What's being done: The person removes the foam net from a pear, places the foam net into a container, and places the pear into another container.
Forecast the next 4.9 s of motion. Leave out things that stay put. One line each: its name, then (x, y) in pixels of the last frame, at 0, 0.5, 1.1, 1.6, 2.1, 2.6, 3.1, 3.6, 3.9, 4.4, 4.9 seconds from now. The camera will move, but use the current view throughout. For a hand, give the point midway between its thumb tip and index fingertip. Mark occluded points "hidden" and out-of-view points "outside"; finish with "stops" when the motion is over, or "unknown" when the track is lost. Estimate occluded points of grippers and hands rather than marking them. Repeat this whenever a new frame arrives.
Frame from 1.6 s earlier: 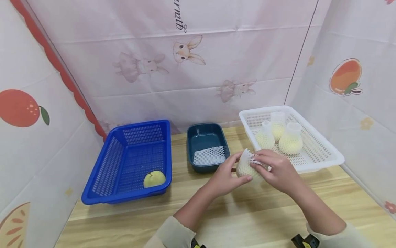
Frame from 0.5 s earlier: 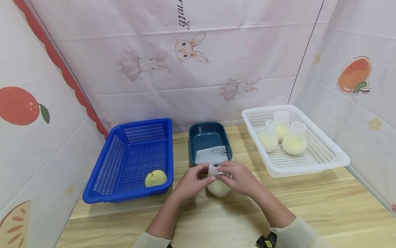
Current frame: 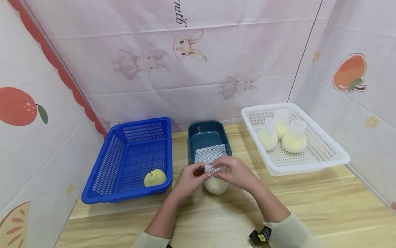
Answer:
left hand: (208, 169) (208, 171) (211, 171) (213, 173) stops
right hand: (210, 171) (217, 171) (216, 172) (216, 170) (217, 176) (216, 175) stops

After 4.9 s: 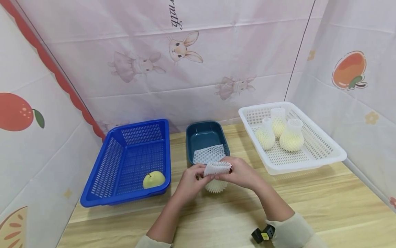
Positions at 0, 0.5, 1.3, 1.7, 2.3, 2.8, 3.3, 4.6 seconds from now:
white foam net: (217, 173) (216, 170) (215, 164) (214, 159) (213, 151) (210, 144) (210, 142) (203, 134)
left hand: (211, 174) (210, 171) (209, 166) (209, 160) (209, 142) (205, 131) (193, 133) (206, 145)
right hand: (213, 173) (213, 172) (210, 167) (208, 167) (206, 160) (208, 154) (218, 141) (209, 133)

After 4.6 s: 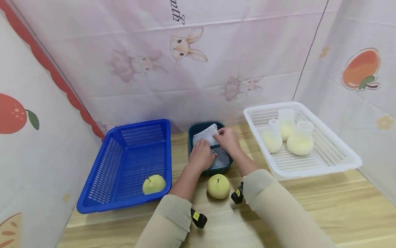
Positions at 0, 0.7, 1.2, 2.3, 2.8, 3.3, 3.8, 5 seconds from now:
white foam net: (206, 135) (205, 141) stops
left hand: (209, 147) (210, 149) (210, 151) (211, 149) (215, 171) (218, 180) (217, 179) (209, 166)
right hand: (212, 134) (209, 134) (213, 152) (214, 152) (213, 153) (212, 152) (212, 147) (207, 164)

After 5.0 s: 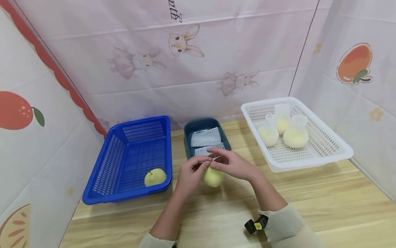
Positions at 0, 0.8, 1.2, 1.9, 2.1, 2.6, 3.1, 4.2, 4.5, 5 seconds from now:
yellow pear: (213, 176) (212, 171) (212, 165) (207, 161) (206, 160) (203, 160) (189, 158) (128, 176) (132, 177) (133, 180)
left hand: (208, 160) (205, 155) (207, 153) (198, 149) (197, 148) (200, 151) (189, 151) (130, 168) (134, 172) (135, 176)
right hand: (205, 158) (202, 165) (205, 159) (204, 159) (203, 158) (201, 158) (187, 157) (160, 183) stops

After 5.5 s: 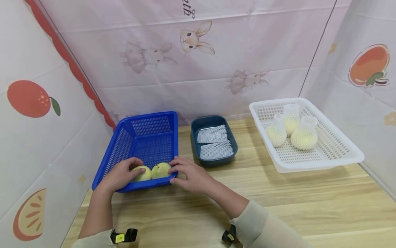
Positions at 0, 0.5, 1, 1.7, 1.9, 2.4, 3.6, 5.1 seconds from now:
yellow pear: (304, 138) (304, 138) (304, 138) (304, 138) (304, 138) (304, 138) (304, 139) (247, 162)
white foam net: (305, 134) (305, 134) (305, 134) (305, 134) (305, 134) (305, 134) (305, 134) (247, 156)
left hand: (142, 166) (145, 162) (163, 153) (214, 160) (214, 160) (211, 161) (213, 161) (244, 156)
right hand: (167, 177) (167, 177) (182, 166) (244, 145) (265, 137) (304, 119) (306, 127) (248, 151)

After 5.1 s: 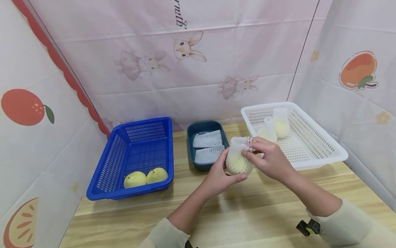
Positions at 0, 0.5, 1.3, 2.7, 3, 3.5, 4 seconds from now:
yellow pear: (239, 163) (230, 171) (220, 186) stops
white foam net: (239, 157) (230, 164) (220, 180) (218, 179) stops
left hand: (237, 158) (227, 166) (220, 183) (215, 172) stops
right hand: (240, 152) (229, 153) (217, 177) (217, 172) stops

